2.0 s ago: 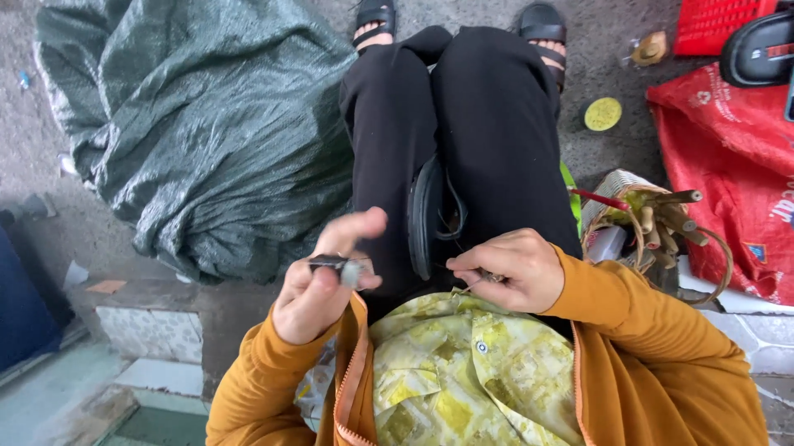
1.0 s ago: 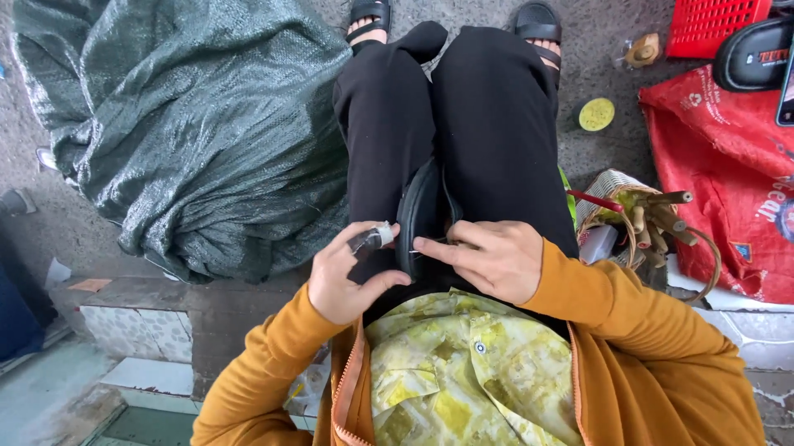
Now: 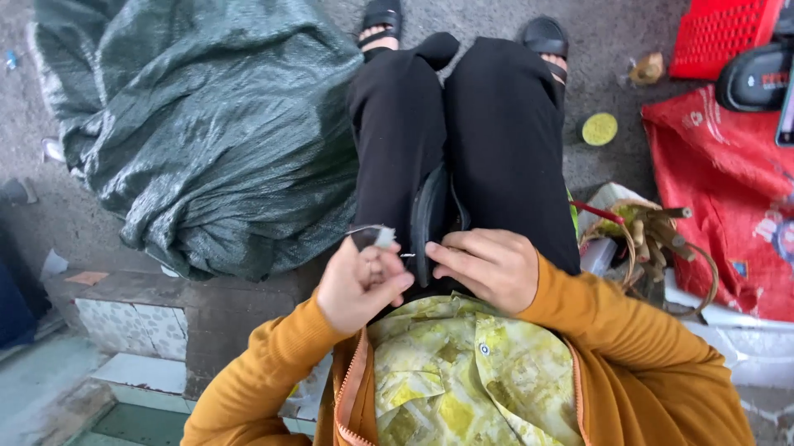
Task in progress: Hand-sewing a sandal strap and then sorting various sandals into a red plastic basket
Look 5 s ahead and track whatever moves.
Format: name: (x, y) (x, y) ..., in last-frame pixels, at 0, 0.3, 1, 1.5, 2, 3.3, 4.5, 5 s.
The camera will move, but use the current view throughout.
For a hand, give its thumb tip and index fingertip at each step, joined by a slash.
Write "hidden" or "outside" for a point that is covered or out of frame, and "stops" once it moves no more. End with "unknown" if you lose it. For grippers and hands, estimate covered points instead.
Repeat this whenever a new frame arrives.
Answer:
black flip-flop sandal: (432, 223) (434, 216) (445, 221) (445, 221) (445, 221) (423, 207) (441, 201) (440, 203)
wooden-handled sewing awl: (434, 255) (460, 256) (585, 248) (500, 272) (472, 254) (470, 233) (434, 276) (433, 269)
left hand: (406, 281)/(390, 245) (431, 271)/(410, 271) (438, 281)/(424, 291) (338, 260)/(385, 273) (421, 286)/(397, 229) (381, 288)/(345, 208) (418, 283)/(390, 230) (417, 285)/(392, 231)
right hand: (433, 269)/(426, 249) (465, 264)/(425, 248) (617, 215)/(607, 186) (480, 265)/(465, 269) (452, 252)/(443, 264) (448, 256)/(446, 224) (441, 277)/(407, 268) (441, 273)/(405, 261)

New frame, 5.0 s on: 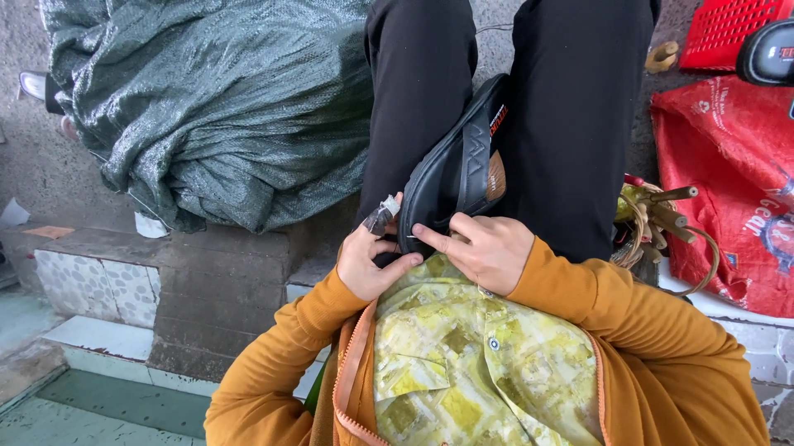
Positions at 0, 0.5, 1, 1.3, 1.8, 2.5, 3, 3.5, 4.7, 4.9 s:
black flip-flop sandal: (455, 167) (458, 183) (475, 188) (462, 197) (456, 200) (484, 189) (484, 189) (484, 189) (463, 165) (460, 165)
wooden-handled sewing awl: (440, 237) (458, 256) (468, 258) (451, 253) hidden hidden (488, 265) (491, 253) (440, 226) (438, 227)
left hand: (416, 258)/(397, 198) (445, 276)/(432, 221) (422, 293)/(429, 293) (400, 264)/(396, 241) (428, 265)/(418, 241) (456, 283)/(439, 281) (410, 256)/(418, 264) (433, 268)/(404, 244) (396, 248)/(385, 194) (397, 251)/(386, 195)
right hand: (448, 243)/(412, 226) (465, 258)/(423, 246) (463, 259)/(459, 236) (446, 271)/(447, 246) (509, 263)/(471, 236) (528, 270)/(514, 257) (482, 262)/(476, 261) (471, 257)/(460, 260) (447, 232)/(413, 215) (445, 234)/(409, 216)

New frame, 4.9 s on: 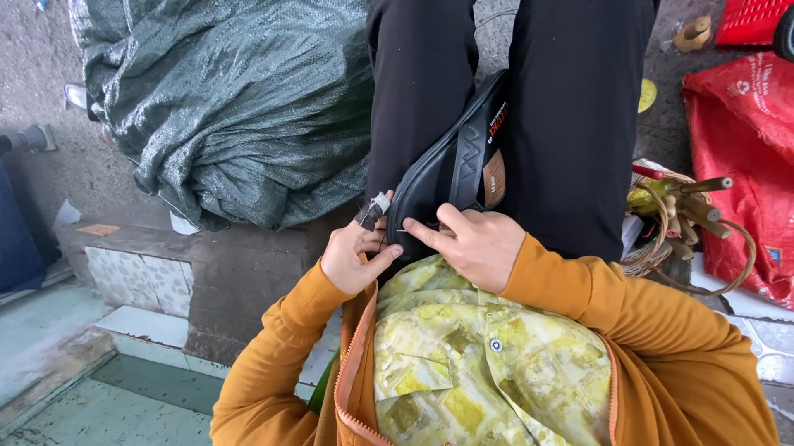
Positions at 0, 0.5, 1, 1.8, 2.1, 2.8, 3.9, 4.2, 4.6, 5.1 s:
black flip-flop sandal: (452, 167) (449, 168) (449, 185) (472, 204) (474, 190) (477, 192) (477, 192) (477, 192) (477, 192) (484, 145)
wooden-handled sewing awl: (434, 229) (436, 233) (436, 245) (464, 260) (510, 255) (700, 236) (475, 259) (485, 257) (464, 242) (477, 257)
left hand: (397, 252)/(386, 196) (401, 255)/(396, 211) (441, 267)/(420, 200) (412, 273)/(411, 244) (443, 274)/(426, 254) (446, 270)/(431, 276) (305, 228)/(338, 238) (408, 271)/(407, 237) (422, 277)/(402, 206) (460, 261)/(434, 207)
right hand: (442, 236)/(404, 219) (447, 237)/(403, 219) (452, 247)/(408, 227) (472, 280)/(460, 256) (494, 268)/(455, 243) (745, 234)/(727, 189) (476, 254)/(469, 249) (480, 260)/(477, 259) (460, 252)/(451, 247) (470, 257)/(457, 259)

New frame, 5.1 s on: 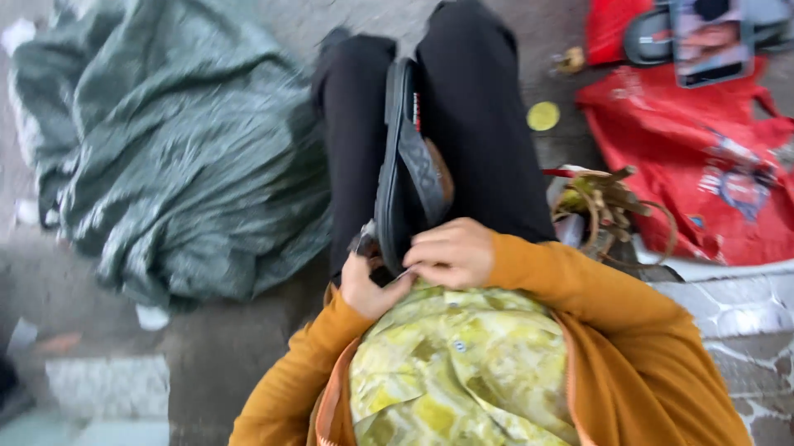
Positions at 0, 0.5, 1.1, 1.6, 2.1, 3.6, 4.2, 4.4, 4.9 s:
black flip-flop sandal: (407, 167) (385, 170) (391, 167) (394, 187) (342, 250) (339, 247) (366, 215) (380, 199) (362, 174)
wooden-handled sewing awl: (422, 265) (395, 259) (398, 256) (409, 265) hidden (384, 257) (380, 273) (378, 280) (377, 259)
left hand: (416, 276)/(383, 232) (384, 284)/(348, 224) (392, 283)/(355, 221) (399, 293)/(370, 232) (302, 254)/(301, 220) (255, 232)/(314, 231) (375, 296)/(340, 233) (377, 297)/(344, 236) (387, 285)/(344, 231)
right hand: (416, 266)/(405, 271) (406, 263)/(377, 251) (405, 258)/(367, 243) (419, 265)/(388, 254) (428, 285)/(400, 266) (392, 268)/(364, 247) (446, 210)/(432, 174) (389, 284)/(359, 267) (388, 266)/(349, 252)

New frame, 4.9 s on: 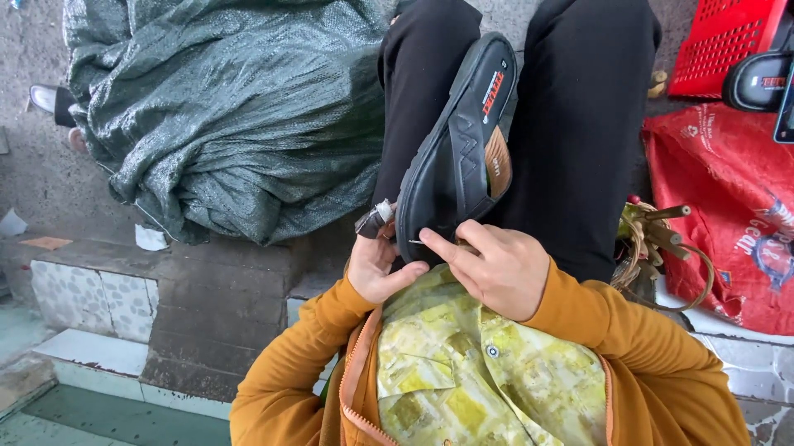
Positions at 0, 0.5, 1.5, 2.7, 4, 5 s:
black flip-flop sandal: (459, 151) (470, 147) (470, 168) (496, 185) (492, 171) (492, 171)
wooden-handled sewing awl: (442, 244) (452, 243) hidden (464, 257) (480, 253) (512, 264)
left hand: (424, 272)/(393, 207) (443, 268)/(410, 206) (471, 271)/(457, 226) (418, 263)/(408, 227) (451, 297)/(436, 289) (346, 241)/(378, 272)
right hand: (450, 254)/(415, 229) (457, 255)/(425, 226) (482, 258)/(448, 238) (468, 271)/(460, 251) (486, 259)/(480, 255) (500, 260)/(488, 266)

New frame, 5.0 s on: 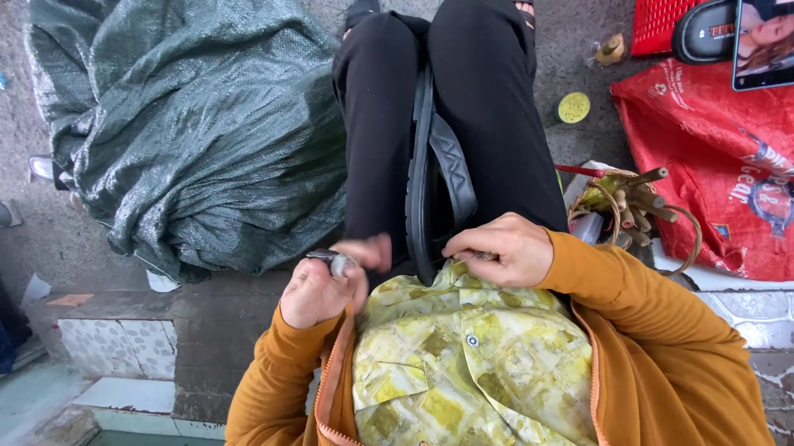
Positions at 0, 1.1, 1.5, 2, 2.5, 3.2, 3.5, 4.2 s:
black flip-flop sandal: (434, 173) (396, 183) (457, 211) stops
wooden-handled sewing awl: (475, 255) (605, 209) (719, 159) (641, 158) (640, 170) (639, 184) (775, 187) (626, 167)
red-handled thread cutter: (579, 171) (579, 171) (579, 171) (579, 171) (556, 185) (655, 186) (713, 187) (587, 173)
left hand: (310, 260)/(346, 284) (336, 266)/(315, 208) (289, 124)/(257, 72) (341, 153)/(336, 128) (359, 140)/(349, 125) (340, 180)/(322, 164) (387, 217)/(363, 188) (390, 151)/(384, 135)
right hand: (463, 253)/(452, 261) (578, 202)/(582, 189) (691, 156)/(697, 144) (625, 160)/(627, 159) (559, 192)/(568, 192) (629, 200)/(629, 201) (748, 194)/(729, 180) (615, 189)/(591, 143)

